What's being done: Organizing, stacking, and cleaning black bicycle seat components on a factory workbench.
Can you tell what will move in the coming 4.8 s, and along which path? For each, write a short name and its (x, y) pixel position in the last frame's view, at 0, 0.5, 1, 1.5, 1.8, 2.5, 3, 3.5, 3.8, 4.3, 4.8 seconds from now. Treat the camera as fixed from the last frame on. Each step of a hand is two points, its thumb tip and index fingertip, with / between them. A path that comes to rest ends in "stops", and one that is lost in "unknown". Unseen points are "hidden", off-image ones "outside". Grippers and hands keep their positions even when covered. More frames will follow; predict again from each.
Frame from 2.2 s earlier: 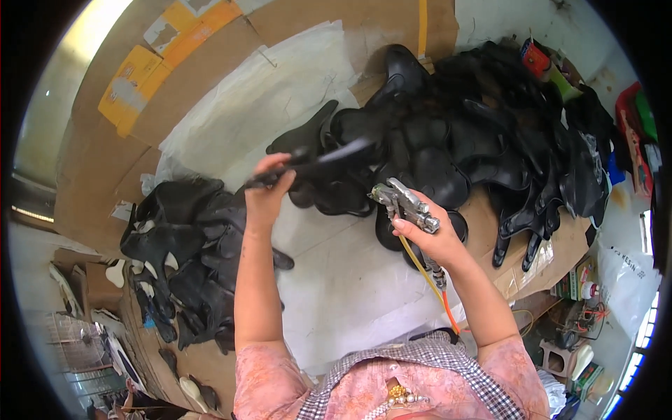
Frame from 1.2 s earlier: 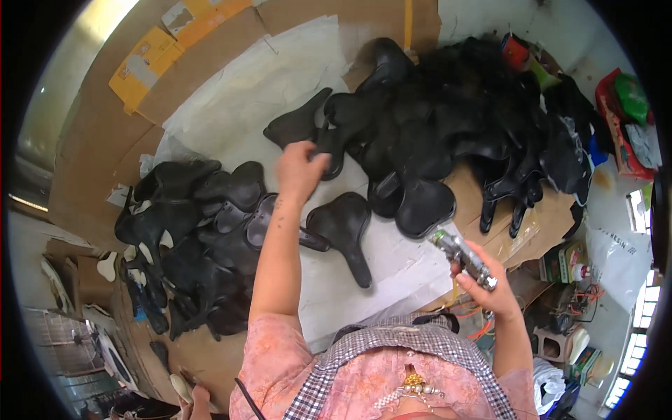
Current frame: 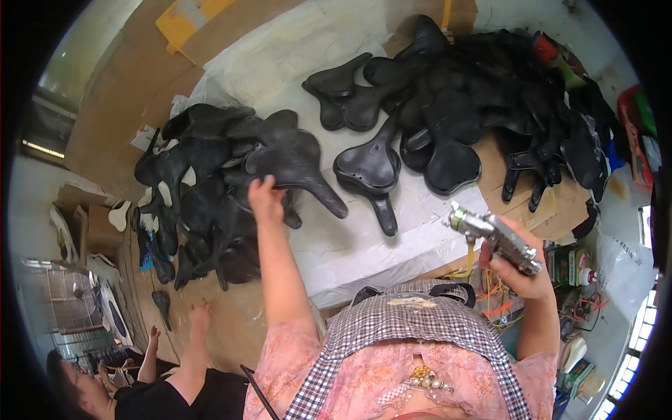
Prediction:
metal spray gun: (494, 237) (494, 253) (506, 253) (522, 273) (529, 282) (483, 144) (467, 87) (488, 112) (472, 131) (505, 135) (480, 125)
black bicycle seat shell: (291, 163) (267, 188) (267, 188) hidden hidden hidden hidden hidden hidden hidden hidden
black bicycle seat shell: (370, 163) (371, 165) (343, 173) (300, 184) (366, 170) hidden hidden hidden hidden hidden hidden
black bicycle seat shell: (336, 81) (336, 81) (336, 81) (336, 81) (336, 81) (336, 81) (335, 81) (259, 103) (262, 111) (262, 111) hidden
black bicycle seat shell: (362, 107) (362, 107) (362, 107) (362, 107) (362, 107) (362, 107) (362, 107) (362, 107) (349, 105) (335, 94) (265, 123)
left hand: (262, 176)/(261, 173) (336, 171)/(333, 169) (325, 193)/(318, 193) (290, 202)/(283, 202) (348, 188)/(341, 187) (208, 115)/(210, 119) (308, 85)/(307, 87) (241, 139)/(257, 131) (338, 128)/(332, 130) (303, 92)/(301, 91) (235, 139)/(239, 135)
right hand: (490, 265)/(490, 221) (490, 280)/(490, 234) (503, 276)/(499, 236) (516, 297)/(517, 259) (522, 303)/(524, 262) (480, 166)/(474, 133) (467, 97)/(464, 83) (489, 130)/(481, 106) (472, 150)/(466, 125) (505, 157)/(498, 123) (481, 144)/(475, 117)

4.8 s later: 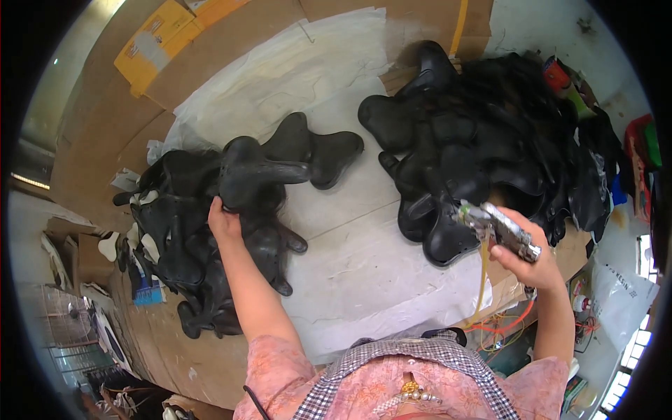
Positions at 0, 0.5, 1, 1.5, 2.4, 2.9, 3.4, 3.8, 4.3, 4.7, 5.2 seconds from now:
metal spray gun: (498, 228) (491, 219) (455, 199) (461, 233) (500, 300) (530, 329) (545, 315) (554, 309) (525, 286) (464, 279) (464, 279)
black bicycle seat shell: (333, 155) (322, 139) (152, 187) (182, 177) (182, 177) hidden hidden hidden hidden hidden hidden
black bicycle seat shell: hidden (309, 179) (309, 179) (309, 179) (363, 240) (255, 231) (249, 242) (249, 242) hidden hidden hidden
black bicycle seat shell: (449, 235) (449, 235) (449, 235) (449, 235) (449, 235) (449, 235) (460, 235) (453, 244) (418, 191) (445, 179) (338, 192)
black bicycle seat shell: hidden hidden hidden hidden (419, 219) (419, 219) (419, 219) (410, 220) (401, 220) (395, 221) (393, 222)
left hand: (220, 194)/(223, 187) (294, 151)/(296, 149) (126, 206)/(129, 206) (313, 209)/(308, 208) (339, 229)/(341, 217) (258, 236)/(261, 232) (421, 235)/(411, 225) (410, 239)/(403, 228) (375, 173)/(352, 176) (398, 181)/(384, 183) (293, 217)/(266, 210)
right hand: (494, 254)/(493, 215) (482, 242)/(480, 203) (455, 225)/(445, 186) (461, 260)/(457, 220) (498, 334)/(502, 295) (525, 356)/(534, 321) (546, 338)/(549, 305) (555, 333)/(560, 299) (529, 304)/(530, 276) (457, 251)/(455, 221) (367, 219)/(373, 199)

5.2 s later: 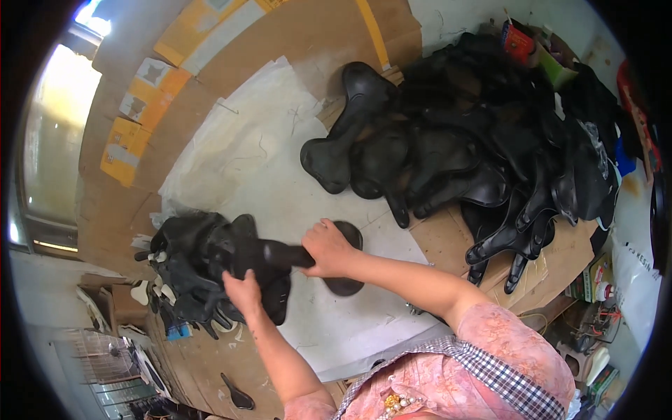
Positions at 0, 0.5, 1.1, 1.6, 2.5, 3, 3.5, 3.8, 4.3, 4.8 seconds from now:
black bicycle seat shell: (329, 161) (324, 163) (263, 206) (243, 241) hidden hidden hidden hidden hidden hidden
black bicycle seat shell: (380, 168) (380, 168) (383, 196) (375, 218) hidden hidden hidden hidden hidden hidden
black bicycle seat shell: hidden hidden (361, 153) (368, 159) (335, 134) hidden hidden hidden hidden hidden
black bicycle seat shell: (364, 92) (364, 92) (364, 92) (364, 92) (364, 92) (373, 90) (393, 109) (333, 94) (306, 147) (306, 147)
black bicycle seat shell: hidden hidden hidden hidden hidden (420, 104) (405, 97) (322, 74) (299, 105) (299, 105)
black bicycle seat shell: hidden hidden hidden hidden (448, 166) (448, 166) (448, 166) (448, 166) (448, 166) (389, 191)
left hand: (254, 268)/(234, 265) (333, 170)/(317, 158) (238, 202)/(237, 194) (345, 142)/(334, 130) (301, 161)/(303, 154) (372, 110)/(352, 94) (400, 131)/(378, 96) (359, 136)/(325, 104) (301, 187)/(275, 176) (405, 229)/(388, 200)
right hand: (307, 265)/(312, 246) (399, 197)/(385, 188) (405, 171)/(393, 166) (417, 243)/(404, 219) (508, 143)/(509, 121) (437, 130)/(437, 101) (417, 119)/(416, 96) (351, 113)/(346, 95) (407, 112)/(409, 102) (453, 102)/(443, 83)

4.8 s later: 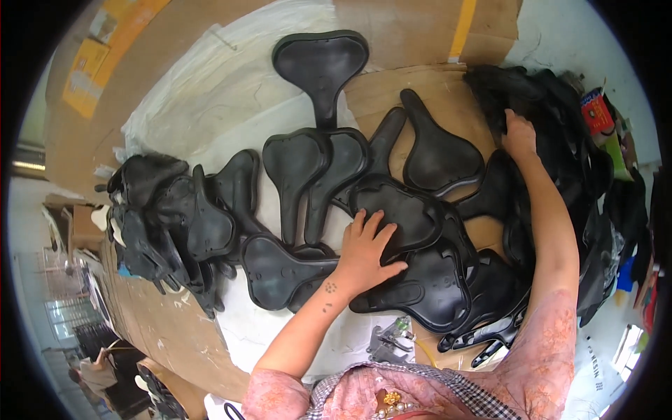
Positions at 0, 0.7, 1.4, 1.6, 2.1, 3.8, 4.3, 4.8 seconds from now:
black bicycle seat shell: (397, 213) (399, 265) (405, 221) (330, 199) (283, 225) hidden hidden hidden
black bicycle seat shell: hidden hidden (484, 277) (484, 277) (492, 281) (341, 260) (341, 260) hidden
black bicycle seat shell: hidden hidden hidden hidden hidden (514, 80) (514, 80) (519, 95)
left hand: (398, 266)/(392, 225) (284, 227)/(274, 211) (375, 257)/(369, 223) (322, 244)/(292, 220) (460, 302)/(456, 285) (196, 157)/(192, 149) (308, 185)/(308, 129) (528, 121)/(541, 103)
right hand: (506, 133)/(505, 107) (477, 177)/(473, 144) (492, 345)/(529, 323) (496, 324)/(528, 302) (527, 304)/(547, 282) (547, 282)/(562, 282) (542, 254)/(554, 232) (560, 154)/(567, 117)

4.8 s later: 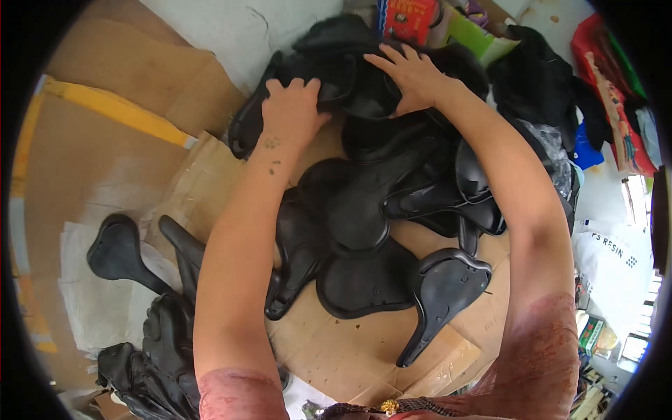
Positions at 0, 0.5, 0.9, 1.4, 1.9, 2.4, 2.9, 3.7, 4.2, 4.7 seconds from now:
black bicycle seat shell: (304, 84) (270, 162) (160, 348) hidden hidden hidden hidden hidden hidden hidden
black bicycle seat shell: (341, 37) (341, 37) (341, 37) (318, 58) (318, 73) (159, 390) hidden hidden hidden hidden
black bicycle seat shell: hidden hidden hidden hidden hidden (369, 59) (337, 68) (166, 356) (157, 348) hidden
black bicycle seat shell: (299, 236) (299, 236) (299, 236) (299, 236) (299, 236) (299, 236) (299, 236) (299, 236) (299, 236) (227, 296)
left hand: (317, 115)/(317, 78) (226, 192)/(226, 168) (114, 371)/(111, 351) (269, 108)/(264, 83) (266, 121)/(257, 105) (95, 401)/(82, 363) (307, 85)/(314, 101) (132, 362)/(137, 352) (246, 241)/(227, 218) (191, 302)/(181, 282)
right hand: (397, 104)/(370, 57) (349, 160)/(327, 139) (147, 326)/(129, 294) (369, 68)/(340, 39) (352, 71)/(331, 55) (169, 365)/(129, 296) (394, 99)/(386, 76) (147, 367)/(148, 338) (447, 215)/(426, 183) (467, 131)/(486, 119)

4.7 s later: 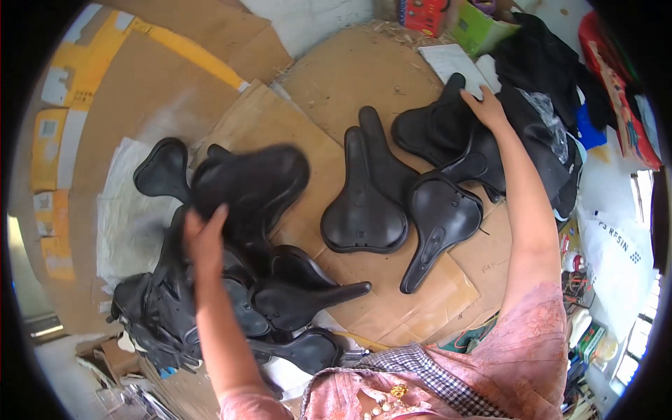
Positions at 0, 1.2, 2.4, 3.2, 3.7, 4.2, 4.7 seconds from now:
metal spray gun: (326, 345) (326, 345) (326, 345) (353, 319) (364, 308) (377, 315) (306, 384)
black bicycle seat shell: hidden hidden (326, 334) (341, 342) (235, 384) (232, 351) (226, 364)
yellow utility knife: hidden (196, 211) (468, 181) stops
black marker pen: hidden (467, 159) (418, 201) stops
left hand: (219, 206)/(212, 191) (178, 224)/(175, 212) (240, 384)/(233, 377) (328, 330)/(311, 316) (242, 390)/(228, 380) (237, 365)/(245, 360) (225, 372)/(226, 367)
right hand: (461, 92)/(481, 86) (481, 166)/(481, 148) (353, 180)/(354, 160) (385, 355)/(379, 341) (375, 343)/(357, 333) (399, 370)/(396, 361) outside

